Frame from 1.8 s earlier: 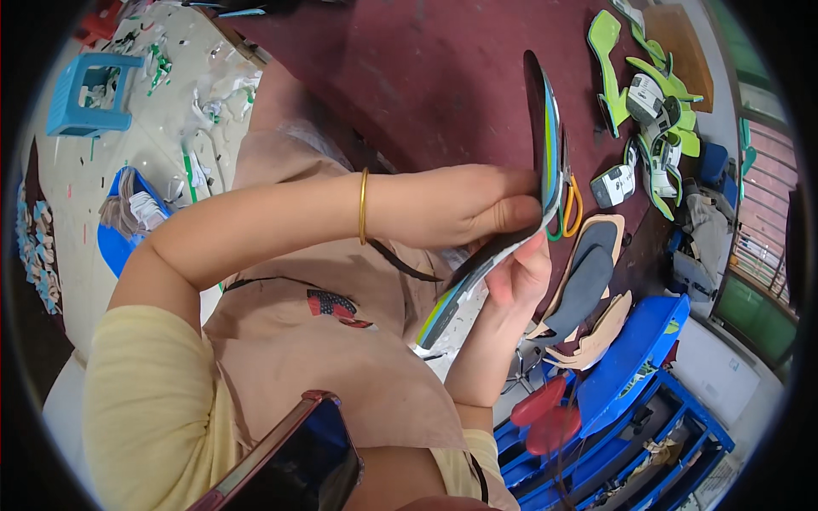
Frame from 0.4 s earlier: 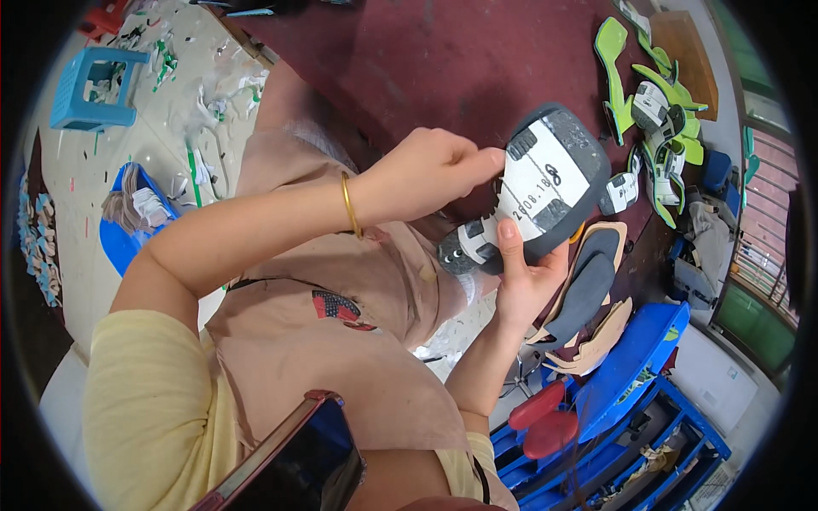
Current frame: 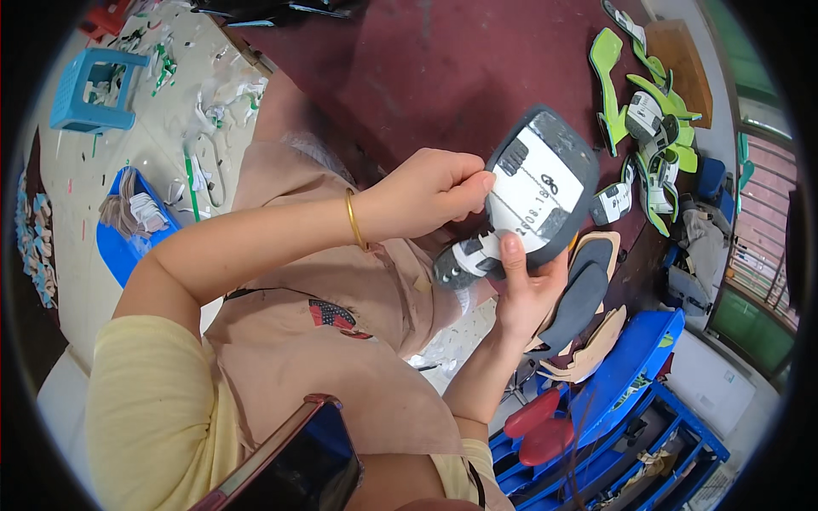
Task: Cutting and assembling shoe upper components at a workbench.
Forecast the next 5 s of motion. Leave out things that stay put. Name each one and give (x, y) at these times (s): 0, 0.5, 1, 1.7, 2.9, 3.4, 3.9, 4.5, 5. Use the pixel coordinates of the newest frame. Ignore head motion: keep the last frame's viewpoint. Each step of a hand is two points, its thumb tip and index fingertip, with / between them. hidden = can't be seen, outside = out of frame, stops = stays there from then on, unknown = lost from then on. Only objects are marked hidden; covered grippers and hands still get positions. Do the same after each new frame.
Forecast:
dark shoe insole with white label: (524, 202) (526, 214) (514, 212) (488, 176) (488, 119) (488, 119) (488, 119) (462, 147) (430, 199)
dark glossy trim strip: hidden hidden hidden hidden hidden (521, 170) (519, 177) (533, 208) (516, 177)
left hand: (492, 176)/(471, 205) (498, 141)/(499, 179) (529, 218)/(519, 198) (517, 177)/(528, 167) (515, 153)/(513, 146) (517, 156)/(515, 148) (516, 164)/(516, 154) (500, 206)/(496, 176) (488, 212)/(455, 182)
right hand: (507, 232)/(530, 214) (513, 241)/(530, 216) (513, 241)/(515, 210) (539, 247)/(524, 210) (528, 169)/(536, 157) (530, 190)/(529, 187) (522, 194)/(525, 193) (551, 228)/(562, 213) (517, 234)/(516, 227)

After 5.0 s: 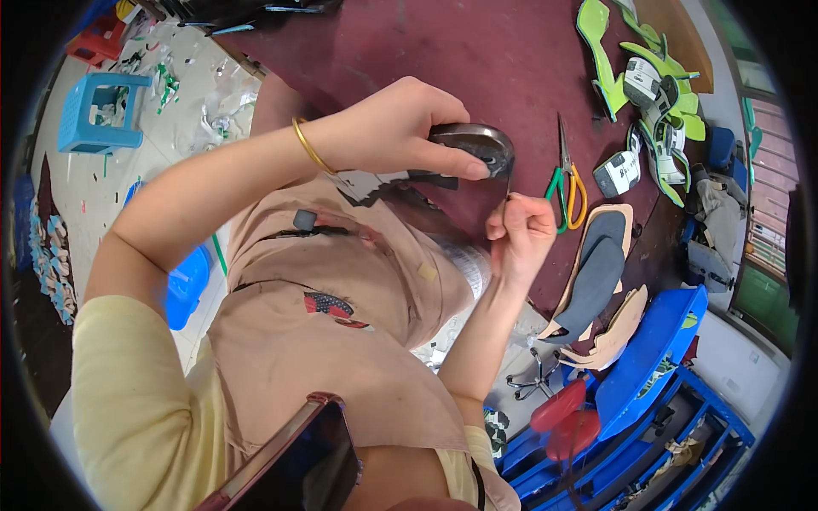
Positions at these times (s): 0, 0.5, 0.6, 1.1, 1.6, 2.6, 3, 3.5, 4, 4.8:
dark shoe insole with white label: (415, 172) (437, 186) (428, 192) (400, 211) (389, 228) (443, 161) (438, 184) (440, 209) (429, 211) (440, 232)
scissors with green and orange handles: (565, 176) (565, 176) (565, 176) (565, 174) (513, 228) (563, 145) stops
dark glossy trim strip: (504, 143) (517, 136) (514, 136) (496, 127) (521, 161) hidden hidden hidden hidden hidden
left hand: (474, 178)/(439, 153) (502, 168)/(488, 160) (500, 182)/(486, 168) (483, 97)/(476, 123) (510, 130)/(503, 157) (503, 104)/(492, 109) (514, 125)/(514, 137) (515, 127)/(498, 159) (498, 146)/(497, 169) (504, 197)/(483, 181)
right hand: (514, 205)/(514, 199) (496, 187)/(491, 187) (494, 182)/(491, 183) (561, 203)/(576, 193) (471, 264)/(510, 184) (498, 146)/(506, 154) (517, 156)/(516, 164) (504, 150)/(506, 186) (542, 146)/(513, 146) (590, 177)/(560, 161)

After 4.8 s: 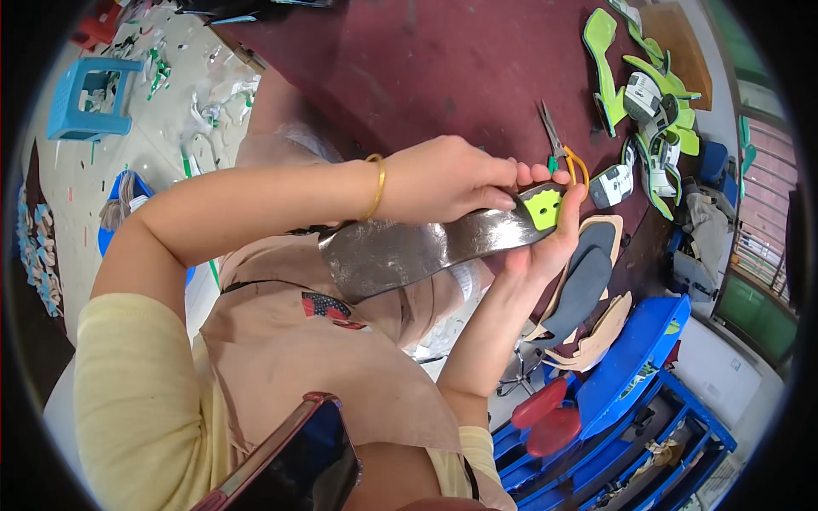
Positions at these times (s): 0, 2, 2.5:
dark shoe insole with white label: (441, 243) hidden (333, 24)
left hand: (505, 211)/(485, 193) (408, 25)/outside (489, 121)/(499, 91)
right hand: (589, 193)/(561, 177) (441, 194)/(448, 179) (717, 369)/(756, 298)

